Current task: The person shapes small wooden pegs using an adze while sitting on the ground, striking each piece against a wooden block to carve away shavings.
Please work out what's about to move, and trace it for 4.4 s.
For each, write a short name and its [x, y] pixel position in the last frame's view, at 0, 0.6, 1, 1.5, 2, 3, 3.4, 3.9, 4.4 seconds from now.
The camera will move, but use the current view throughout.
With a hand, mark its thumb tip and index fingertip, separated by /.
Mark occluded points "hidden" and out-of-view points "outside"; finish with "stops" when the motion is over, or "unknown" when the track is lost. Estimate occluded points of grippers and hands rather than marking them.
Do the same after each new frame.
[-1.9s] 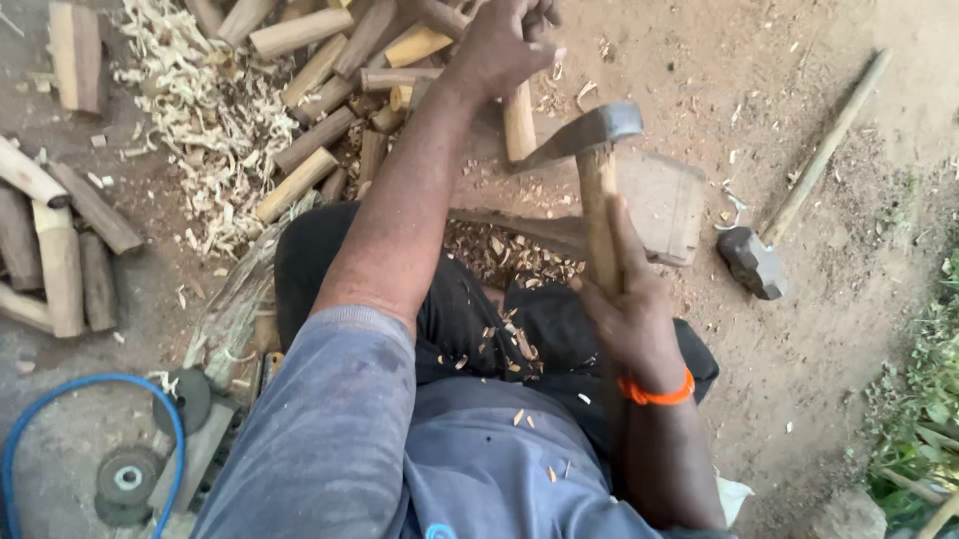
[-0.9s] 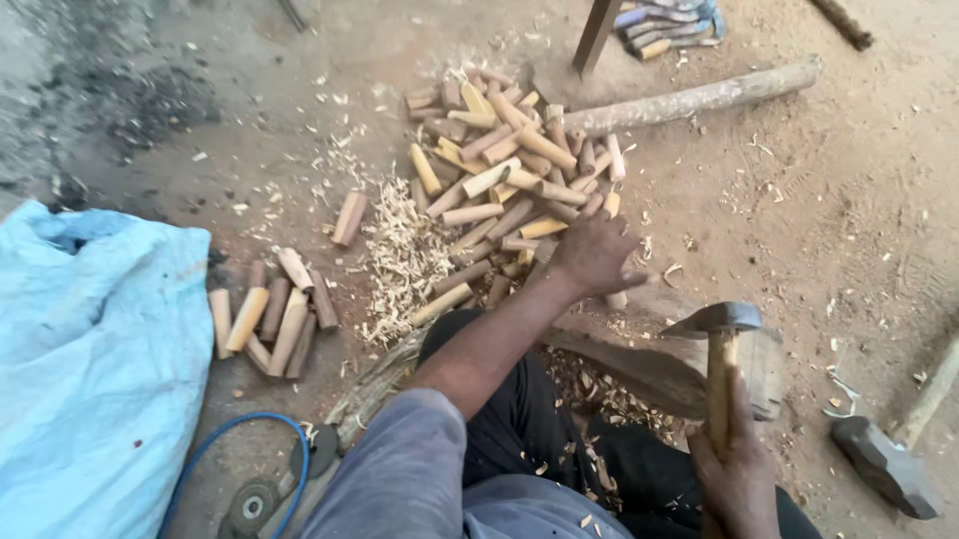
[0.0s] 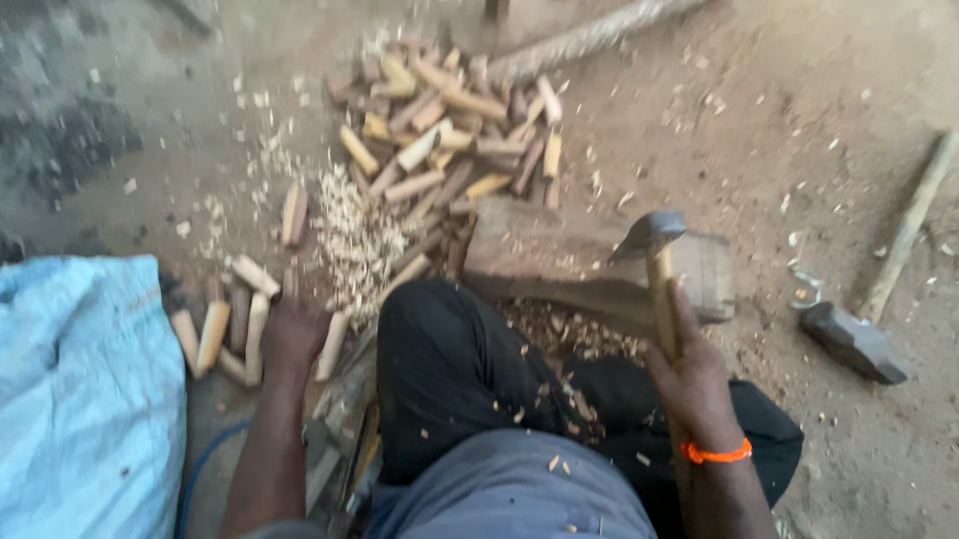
adze with wooden handle: [664, 292] [672, 302] [669, 301] [665, 299] [657, 297] [604, 257] [611, 245] [595, 258] [586, 262]
pale pinkish wooden peg: [414, 186] [414, 186] [426, 156] [498, 145] [549, 153] [537, 192] [537, 194] [541, 185] [547, 192]
left hand: [334, 307]/[303, 303] [418, 183]/[418, 177] [427, 191]/[419, 165] [497, 149]/[513, 121] [546, 134]/[567, 141] [570, 185]/[580, 195] [571, 183]/[576, 194] [575, 180]/[583, 188] [579, 179]/[576, 189]
right hand: [649, 350]/[682, 285] [647, 347]/[691, 291] [650, 348]/[688, 288] [643, 347]/[682, 287] [635, 349]/[673, 290] [603, 319]/[612, 246] [601, 313]/[614, 239] [593, 321]/[602, 253] [587, 319]/[595, 247]

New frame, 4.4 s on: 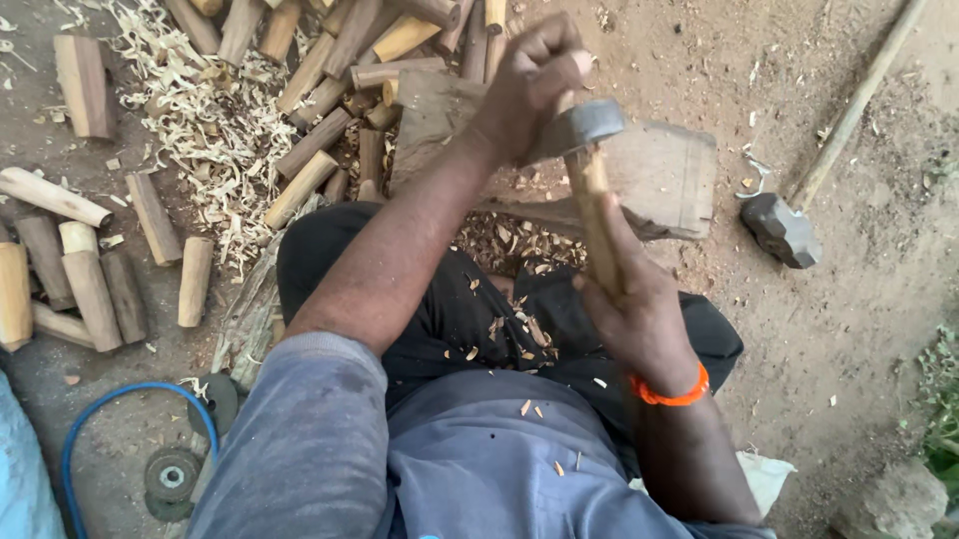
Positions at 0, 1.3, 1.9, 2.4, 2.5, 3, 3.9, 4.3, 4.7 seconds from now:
adze with wooden handle: [593, 207] [606, 206] [740, 209] [685, 179] [869, 204] [899, 202] [629, 183] [654, 173] [817, 202]
pale pinkish wooden peg: [559, 105] [531, 99] [530, 97] [527, 98] [536, 104] stops
left hand: [575, 52]/[565, 67] outside/[546, 44] [548, 22]/[537, 15] [547, 25]/[535, 11] [551, 27]/[538, 13] [546, 1]/[544, 1] outside [548, 0]/[544, 1] [558, 10]/[543, 1]
right hand: [585, 280]/[618, 193] [594, 290]/[629, 206] [670, 304]/[759, 224] [656, 284]/[723, 195] [718, 304]/[869, 223] [717, 307]/[834, 218] [616, 266]/[651, 169] [607, 257]/[635, 167] [651, 280]/[720, 212]

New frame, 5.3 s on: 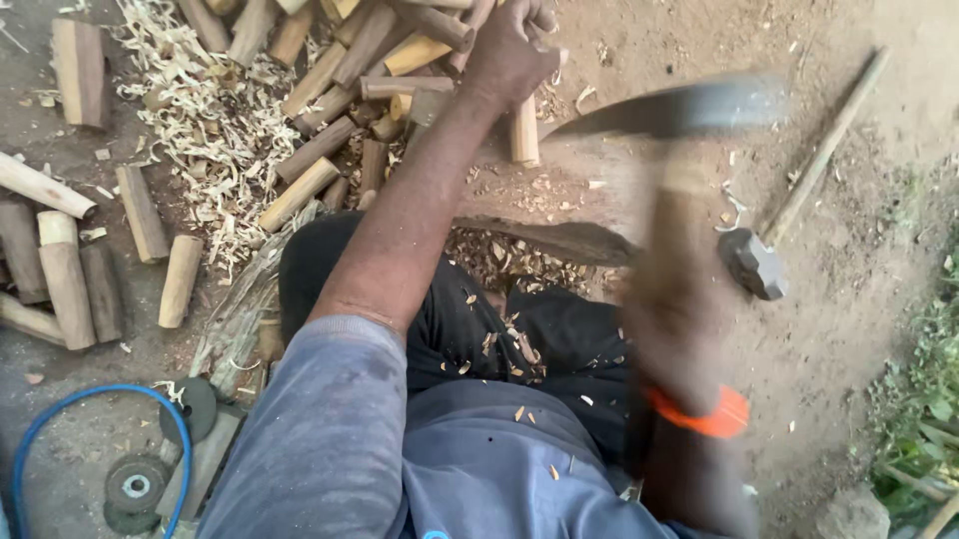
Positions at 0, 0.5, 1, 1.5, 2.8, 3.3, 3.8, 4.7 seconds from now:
adze with wooden handle: [679, 210] [611, 202] [846, 253] [859, 252] [854, 267] [598, 207] [759, 234] [824, 255]
left hand: [566, 54]/[550, 23] [562, 55]/[544, 29] [576, 39]/[549, 26] [569, 35]/[547, 21] [561, 51]/[554, 24] [579, 39]/[530, 16] [560, 56]/[549, 22] [558, 60]/[554, 26]
right hand: [626, 296]/[668, 230] [594, 275]/[624, 190] [684, 323]/[767, 266] [731, 327]/[899, 280] [727, 319]/[920, 248] [588, 289]/[618, 201] [667, 306]/[744, 233] [708, 307]/[863, 219]

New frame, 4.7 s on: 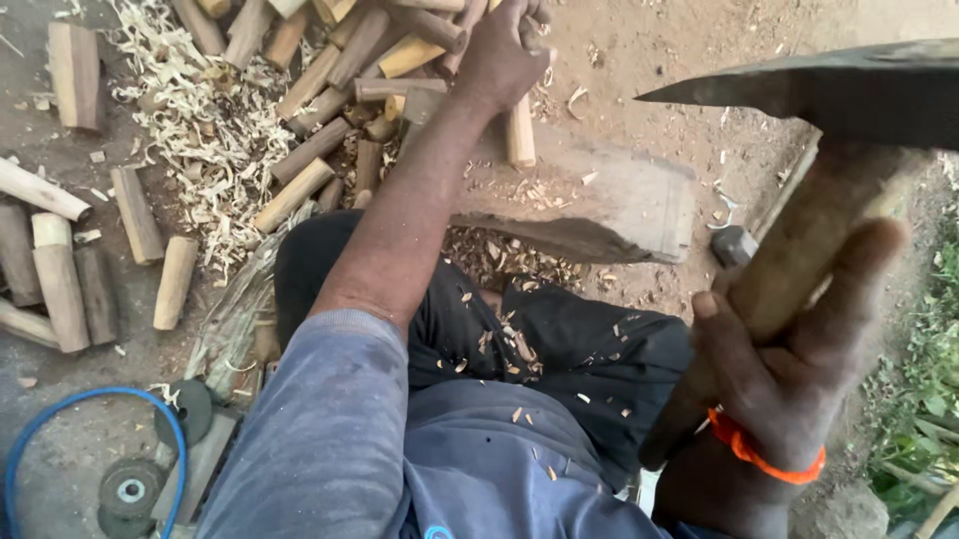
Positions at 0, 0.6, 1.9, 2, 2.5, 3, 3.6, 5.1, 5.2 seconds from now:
adze with wooden handle: [806, 240] [760, 219] [668, 249] [667, 245] [696, 231] [670, 249] [703, 237] [679, 250] [688, 258]
pale pinkish wooden peg: [518, 123] [509, 120] [573, 157] [583, 173] [104, 199] [76, 252] [180, 339] stops
light brown wooden peg: [316, 112] [316, 112] [316, 112] [316, 112] [316, 112] [316, 112] [316, 112] [373, 56] [491, 94]
left hand: [545, 56]/[540, 23] [552, 39]/[528, 29] [521, 150]/[513, 118] [508, 186]/[520, 141] [138, 164]/[59, 138] [173, 239]/[97, 200] [290, 131]/[270, 98] [338, 47]/[296, 22] [414, 32]/outside
right hand: [696, 295]/[843, 202] [674, 301]/[782, 216] [641, 306]/[689, 241] [642, 303]/[691, 240] [666, 282]/[713, 219] [657, 246]/[660, 272] [659, 277]/[732, 225] [652, 297]/[702, 235] [655, 299]/[712, 240]

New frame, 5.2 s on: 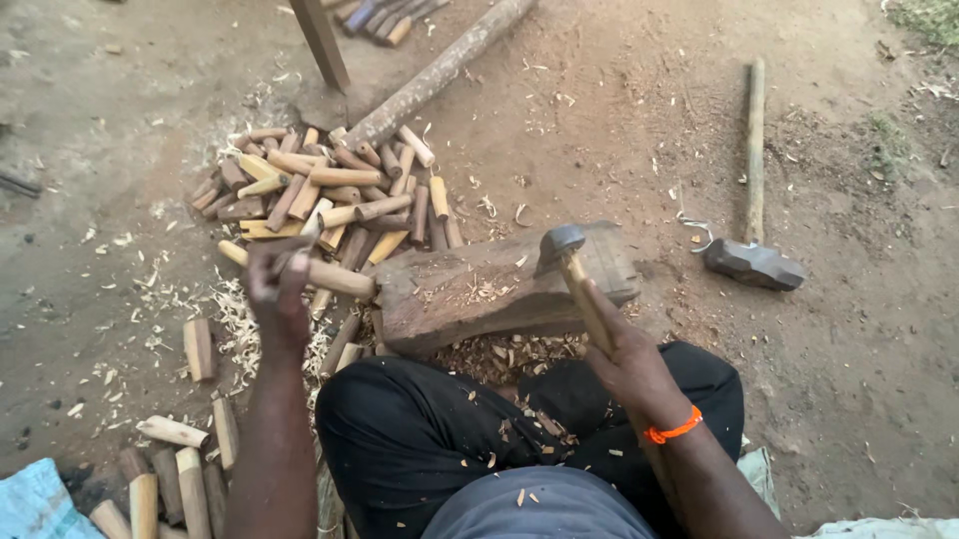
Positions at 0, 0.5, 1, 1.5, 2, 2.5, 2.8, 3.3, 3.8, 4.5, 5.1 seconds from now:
adze with wooden handle: [586, 302] [570, 308] [565, 311] [583, 304] [604, 316] [603, 279] [572, 269] [558, 264] [610, 250] [519, 299] [531, 267]
light brown wooden peg: [330, 275] [507, 434] [493, 373] [455, 239] [457, 247] [482, 261] [483, 265] [482, 260] [473, 265] stops
left hand: [302, 264]/[299, 251] [526, 383]/[529, 339] [509, 333]/[504, 295] [434, 217]/[457, 217] [431, 205]/[452, 215] [477, 214]/[464, 212] [472, 220]/[461, 210] [479, 219]/[459, 204] [473, 209]/[458, 211] [480, 221]/[461, 206] [471, 226]/[461, 208]
right hand: [584, 348]/[592, 281] [577, 357]/[577, 290] [579, 364]/[575, 294] [577, 356]/[580, 285] [600, 374]/[616, 301] [606, 368]/[621, 282] [561, 346]/[542, 298] [556, 331]/[544, 261] [583, 350]/[585, 269] [543, 363]/[528, 288] [547, 343]/[523, 272]

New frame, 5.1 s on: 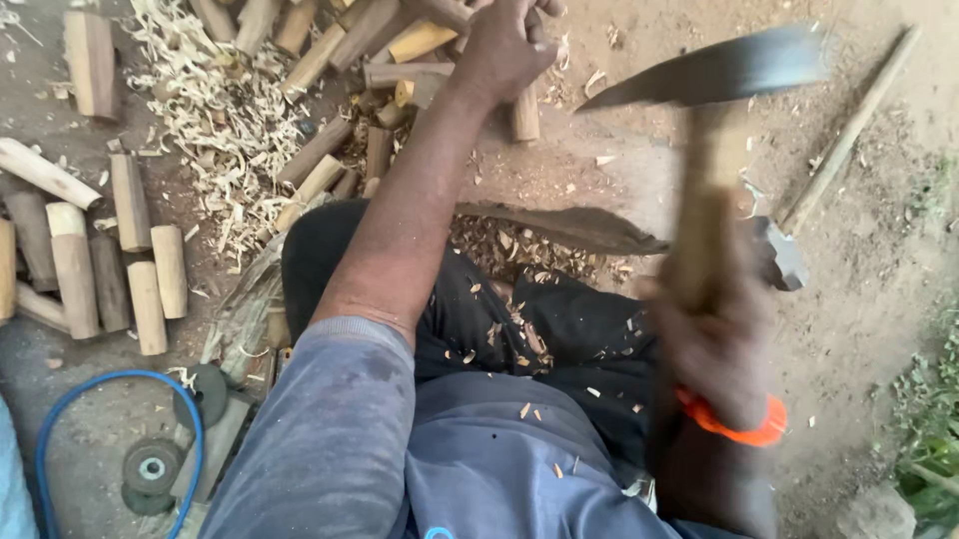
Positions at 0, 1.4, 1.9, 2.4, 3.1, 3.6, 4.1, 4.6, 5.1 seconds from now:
adze with wooden handle: [707, 195] [757, 213] [748, 206] [641, 224] [818, 256] [791, 249] [639, 234] [638, 244] [756, 260]
light brown wooden peg: [524, 105] [531, 108] [527, 105] [526, 110] [525, 121] [528, 127] [563, 100] [539, 93] [532, 119]
left hand: [554, 55]/[555, 19] [577, 51]/[562, 15] [562, 57]/[564, 19] [582, 34]/[563, 15] [553, 70]/[566, 58] [549, 69]/[567, 60] [586, 100]/[597, 51] [549, 39]/[549, 29] [557, 61]/[562, 46]
right hand: [644, 286]/[717, 205] [685, 317]/[784, 245] [680, 313]/[775, 233] [613, 303]/[658, 228] [685, 332]/[802, 277] [683, 326]/[827, 251] [622, 307]/[670, 237] [612, 316]/[664, 244] [656, 324]/[769, 242]

